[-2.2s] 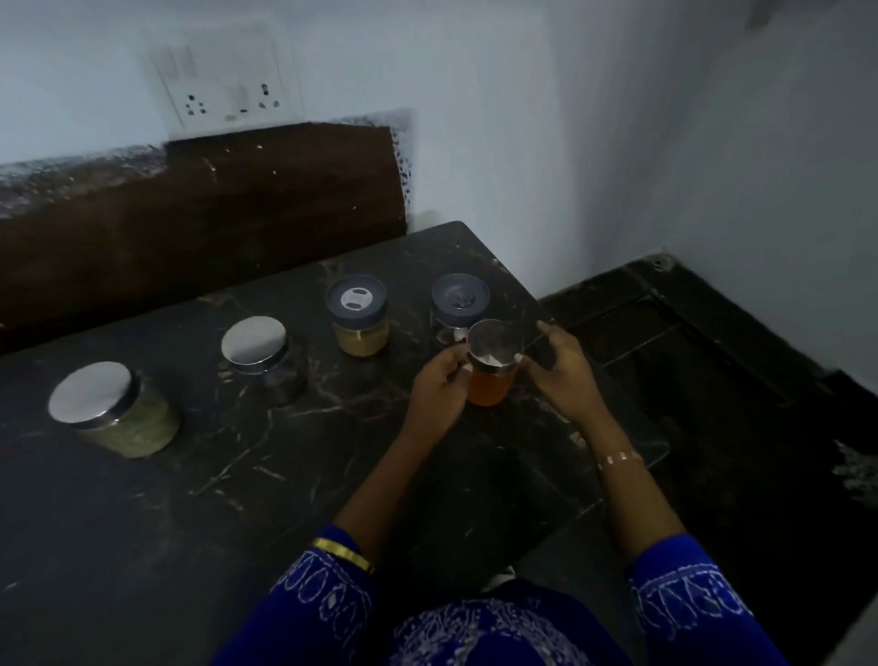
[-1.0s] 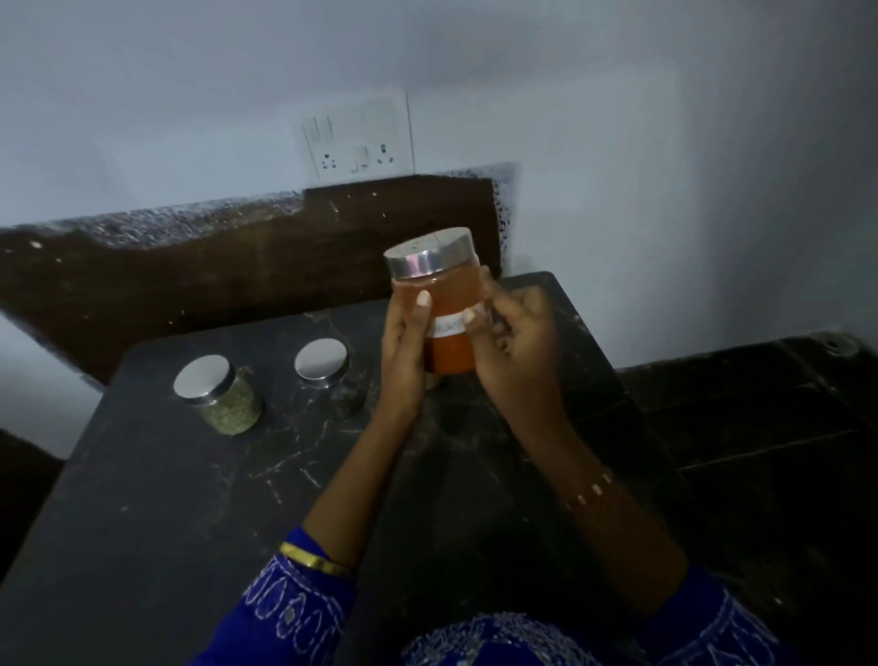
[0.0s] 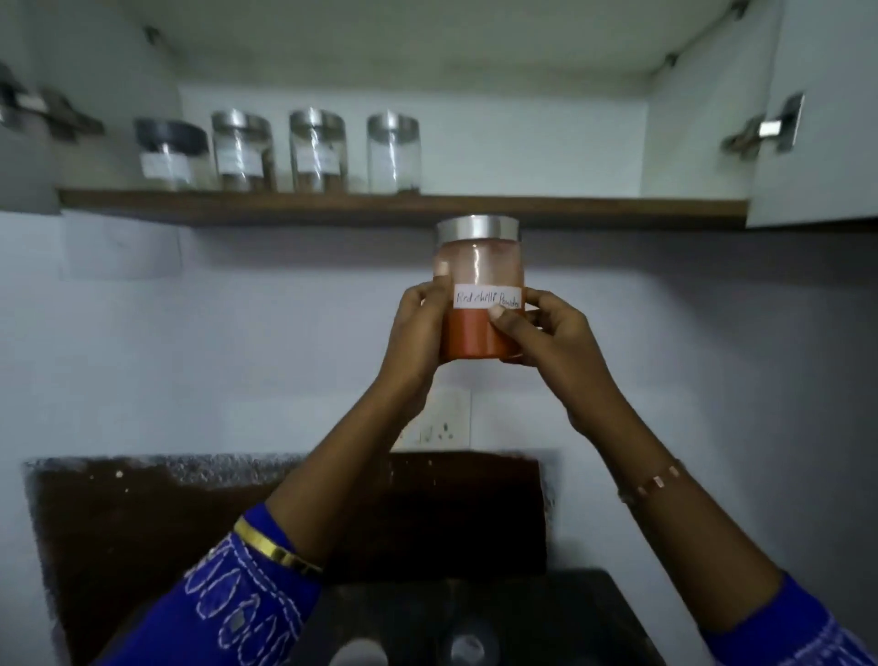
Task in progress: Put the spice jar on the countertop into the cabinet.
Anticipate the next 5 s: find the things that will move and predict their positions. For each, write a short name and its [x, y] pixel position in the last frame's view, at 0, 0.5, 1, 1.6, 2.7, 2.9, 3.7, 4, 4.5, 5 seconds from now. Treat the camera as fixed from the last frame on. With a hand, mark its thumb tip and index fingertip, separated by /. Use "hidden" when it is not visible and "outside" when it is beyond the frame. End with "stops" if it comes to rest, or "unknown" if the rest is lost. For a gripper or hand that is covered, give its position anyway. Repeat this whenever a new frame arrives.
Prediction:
red chilli powder jar with steel lid: [480, 288] [461, 116] [468, 150] [469, 160] hidden hidden hidden hidden hidden [468, 157]
black pepper jar with grey lid: outside outside outside outside outside outside outside outside [526, 621] [509, 356]
left hand: [444, 269]/[451, 275] [438, 100]/[436, 117] [458, 175]/[444, 168] [454, 186]/[455, 195] [518, 551]/[535, 528] [539, 657]/[553, 634] [495, 655]/outside [510, 653]/outside [495, 628]/[516, 626] [474, 357]/[487, 356]
right hand: [493, 301]/[506, 278] [468, 121]/[487, 106] [468, 165]/[497, 155] [489, 184]/[493, 183] [595, 614]/[603, 593] outside outside [606, 643]/[603, 633] [552, 643]/[555, 613] [515, 376]/[540, 337]

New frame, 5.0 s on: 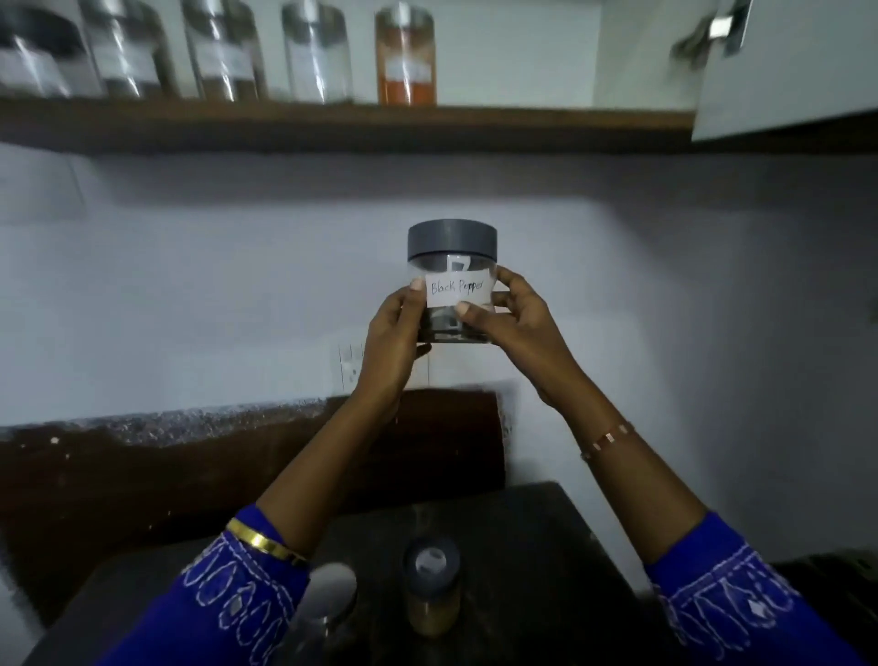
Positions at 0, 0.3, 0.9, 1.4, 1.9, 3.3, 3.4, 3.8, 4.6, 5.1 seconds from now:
black pepper jar with grey lid: [454, 280] [453, 93] [497, 26] [490, 58] [486, 63] hidden hidden hidden hidden hidden
garam masala jar with grey lid: [432, 586] hidden hidden hidden hidden [424, 580] [424, 578] [424, 584] [465, 588] [462, 583]
left hand: [416, 281]/[431, 281] [412, 101]/[417, 101] [475, 22]/[467, 43] [475, 95]/[465, 89] [471, 92]/[458, 84] [408, 579]/[409, 555] [408, 598]/[411, 575] [404, 628]/[402, 601] [441, 594]/[448, 586] [432, 578]/[448, 569]
right hand: [458, 298]/[485, 258] [453, 122]/[480, 76] [505, 9]/outside [496, 82]/[522, 56] [505, 91]/[509, 101] [442, 605]/[444, 572] [448, 610]/[451, 563] [440, 612]/[447, 594] [492, 559]/[508, 540] [500, 551]/[484, 546]

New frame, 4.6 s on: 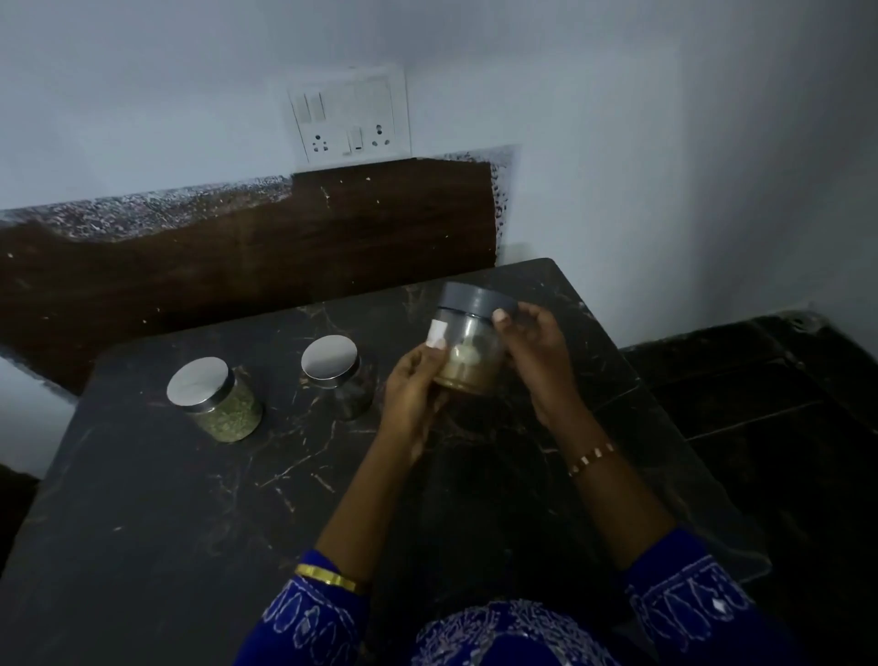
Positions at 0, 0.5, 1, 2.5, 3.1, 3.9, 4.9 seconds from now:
garam masala jar with grey lid: [469, 339] [471, 330] [495, 189] outside outside stops
black pepper jar with steel lid: [339, 376] [339, 376] [339, 376] [339, 376] [339, 376] [339, 376] [319, 341]
left hand: [443, 349]/[448, 345] [434, 332]/[448, 328] [461, 210]/[462, 185] outside outside [293, 222]/[277, 177] [276, 340]/[305, 342]
right hand: [494, 316]/[509, 300] [505, 305]/[485, 306] [507, 175]/[506, 163] outside outside [373, 267]/[370, 225] [325, 313]/[344, 297]

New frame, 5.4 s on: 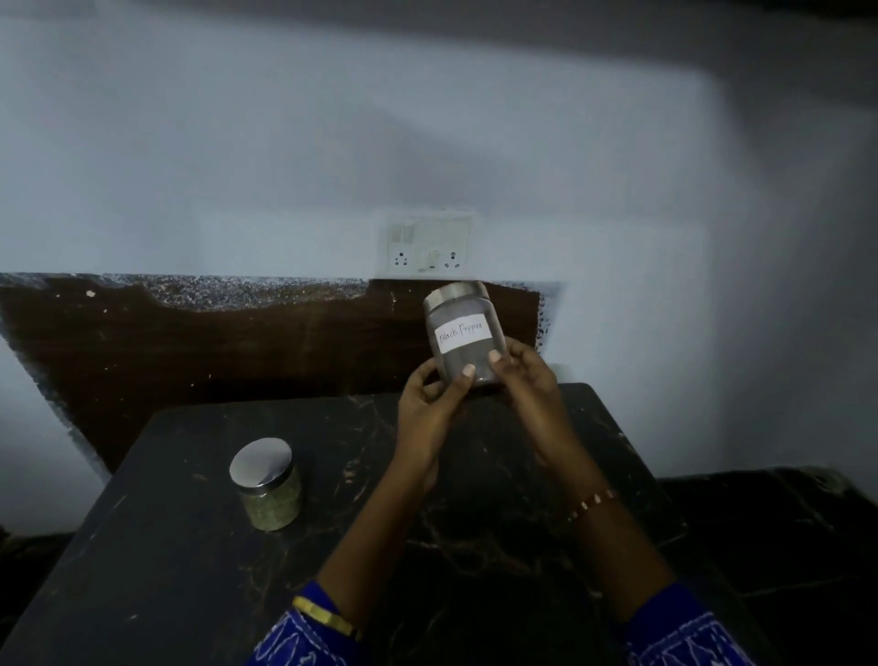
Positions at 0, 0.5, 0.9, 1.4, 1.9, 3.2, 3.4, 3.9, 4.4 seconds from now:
black pepper jar with steel lid: [465, 335] [655, 172] outside outside outside outside outside stops
left hand: [474, 376]/[451, 358] [656, 219]/[599, 180] outside outside outside outside outside outside outside
right hand: [491, 354]/[493, 336] [666, 202]/[668, 177] outside outside outside outside outside outside outside

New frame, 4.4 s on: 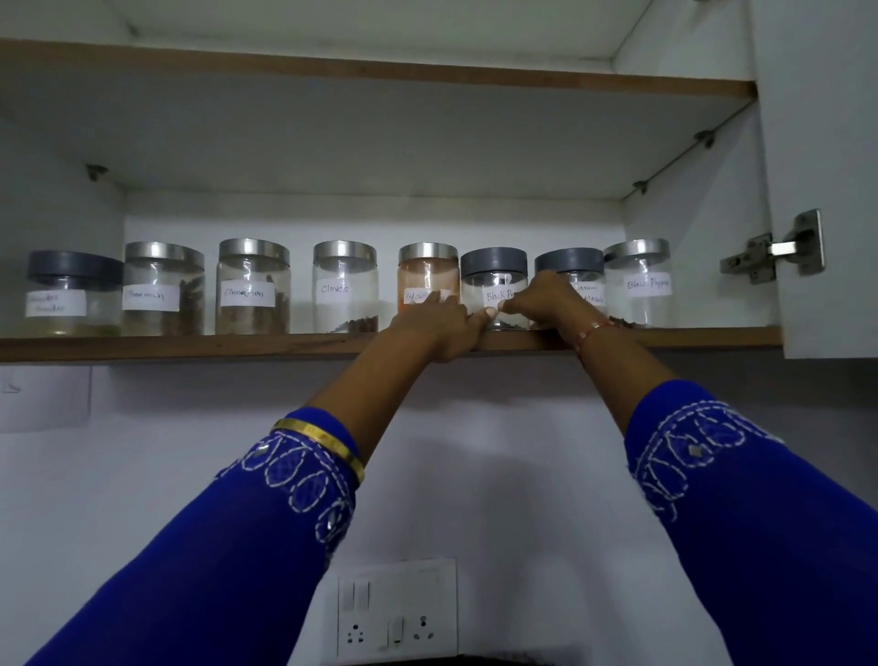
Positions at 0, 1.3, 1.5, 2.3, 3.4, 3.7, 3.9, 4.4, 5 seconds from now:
garam masala jar with grey lid: [573, 277] [566, 287] [549, 287] stops
black pepper jar with steel lid: [639, 284] [633, 283] [617, 283] stops
left hand: [488, 308]/[464, 316] [565, 315]/[551, 294] [562, 317]/[545, 301] [428, 489]/[431, 441] outside outside outside outside outside
right hand: [503, 307]/[516, 299] [624, 286]/[639, 280] [614, 287]/[630, 286] [507, 493]/[527, 437] outside outside outside outside outside

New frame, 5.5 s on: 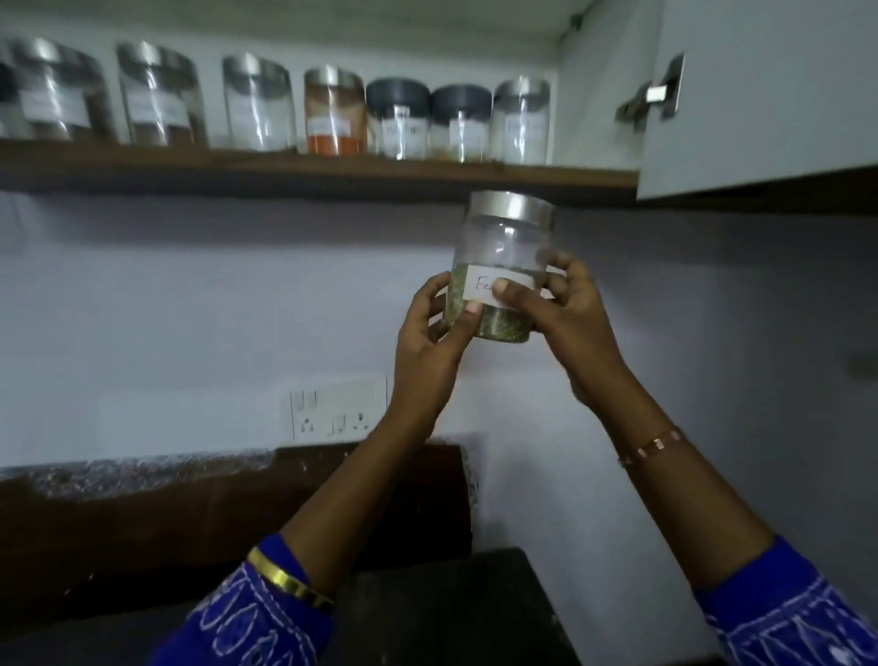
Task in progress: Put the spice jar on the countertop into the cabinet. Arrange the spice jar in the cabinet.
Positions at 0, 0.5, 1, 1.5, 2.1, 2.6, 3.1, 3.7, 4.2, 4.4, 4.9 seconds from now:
fennel jar with steel lid: [499, 268] [573, 94] [577, 118] [580, 128] [581, 128] [580, 130] [578, 131] [578, 131] hidden hidden hidden
cinnamon jar with steel lid: [62, 92] [62, 92] [62, 92] [62, 92] [62, 92] [62, 92] [62, 92] [62, 92] [62, 92] [105, 112] [126, 118]
left hand: [478, 300]/[459, 271] [562, 127]/[541, 93] [572, 166]/[560, 147] [583, 175]/[573, 168] [568, 189]/[566, 181] [562, 201]/[567, 163] [454, 200]/[463, 148] [86, 147]/[72, 98] outside outside [1, 146]/outside
right hand: [499, 282]/[534, 250] [582, 96]/[624, 53] [592, 130]/[610, 117] [592, 164]/[598, 154] [573, 175]/[587, 169] [593, 170]/[591, 173] [560, 193]/[559, 167] [238, 149]/[243, 123] [23, 135]/[43, 170] [13, 125]/[49, 146] [45, 142]/[68, 157]

